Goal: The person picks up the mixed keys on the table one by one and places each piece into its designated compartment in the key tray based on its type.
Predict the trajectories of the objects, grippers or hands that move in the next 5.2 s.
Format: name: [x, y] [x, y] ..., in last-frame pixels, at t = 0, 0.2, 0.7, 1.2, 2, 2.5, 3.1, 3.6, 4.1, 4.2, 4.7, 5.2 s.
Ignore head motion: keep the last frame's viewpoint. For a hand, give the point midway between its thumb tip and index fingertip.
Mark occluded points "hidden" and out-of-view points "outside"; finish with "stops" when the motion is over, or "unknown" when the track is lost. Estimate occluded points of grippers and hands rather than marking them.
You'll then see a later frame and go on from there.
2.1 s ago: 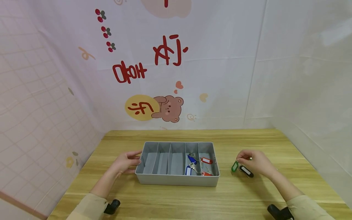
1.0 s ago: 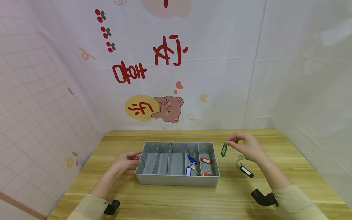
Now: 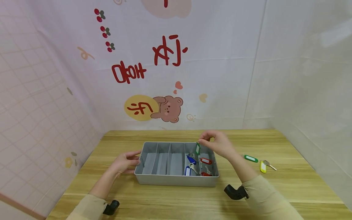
key with green tag: [198, 148] [193, 149] [183, 148] [179, 148] [178, 149] [176, 151] [178, 160] stops
right hand: [199, 143] [194, 143] [184, 142] [179, 142] [178, 144] [177, 146] [179, 143] [182, 142] [190, 141] [191, 141] [199, 143] [211, 143]

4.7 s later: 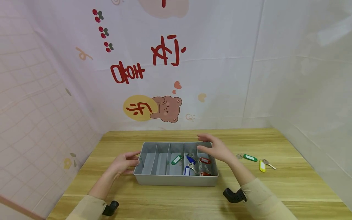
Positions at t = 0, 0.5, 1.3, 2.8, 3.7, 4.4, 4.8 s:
right hand: [198, 142] [210, 142] [228, 142] [242, 151] [243, 156] [245, 156] [246, 154]

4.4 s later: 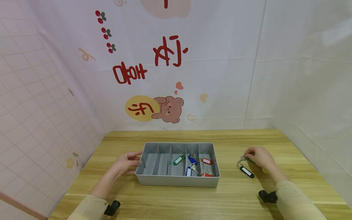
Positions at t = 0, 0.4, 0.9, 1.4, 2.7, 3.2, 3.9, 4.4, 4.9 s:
key with green tag: [250, 159] [251, 159] [250, 156] [244, 151] [232, 147] [223, 146] [205, 147] [196, 149] [187, 152]
right hand: [247, 157] [248, 155] [249, 150] [247, 146] [235, 141] [225, 140] [206, 142] [196, 144] [186, 146]

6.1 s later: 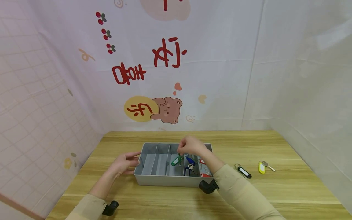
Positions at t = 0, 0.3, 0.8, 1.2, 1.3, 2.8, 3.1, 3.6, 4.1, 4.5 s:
right hand: [179, 154] [177, 152] [181, 150] [188, 150] [191, 150] [222, 152] [225, 154] [232, 157] [234, 161] [235, 164]

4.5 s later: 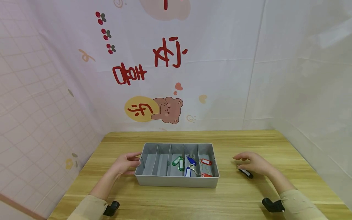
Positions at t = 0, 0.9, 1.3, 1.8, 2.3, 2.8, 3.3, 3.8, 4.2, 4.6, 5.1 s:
key with black tag: [246, 172] [246, 172] [246, 172] [247, 172] [242, 168] [239, 158] [234, 151] [226, 147] [220, 144] [213, 143] [201, 144]
right hand: [236, 164] [238, 167] [238, 168] [239, 166] [241, 159] [239, 151] [234, 144] [226, 140] [219, 137] [212, 136] [199, 137]

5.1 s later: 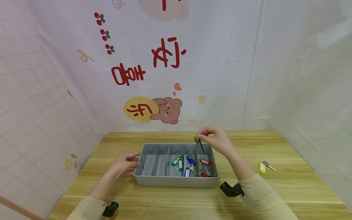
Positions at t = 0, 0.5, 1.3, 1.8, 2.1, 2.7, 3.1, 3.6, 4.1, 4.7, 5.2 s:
key with black tag: [200, 144] [186, 147] [172, 152] [165, 154] [164, 155] [162, 157] [163, 162] stops
right hand: [198, 138] [183, 141] [167, 145] [161, 146] [160, 146] [160, 149] [160, 149] [161, 147] [162, 147] [167, 146] [177, 145]

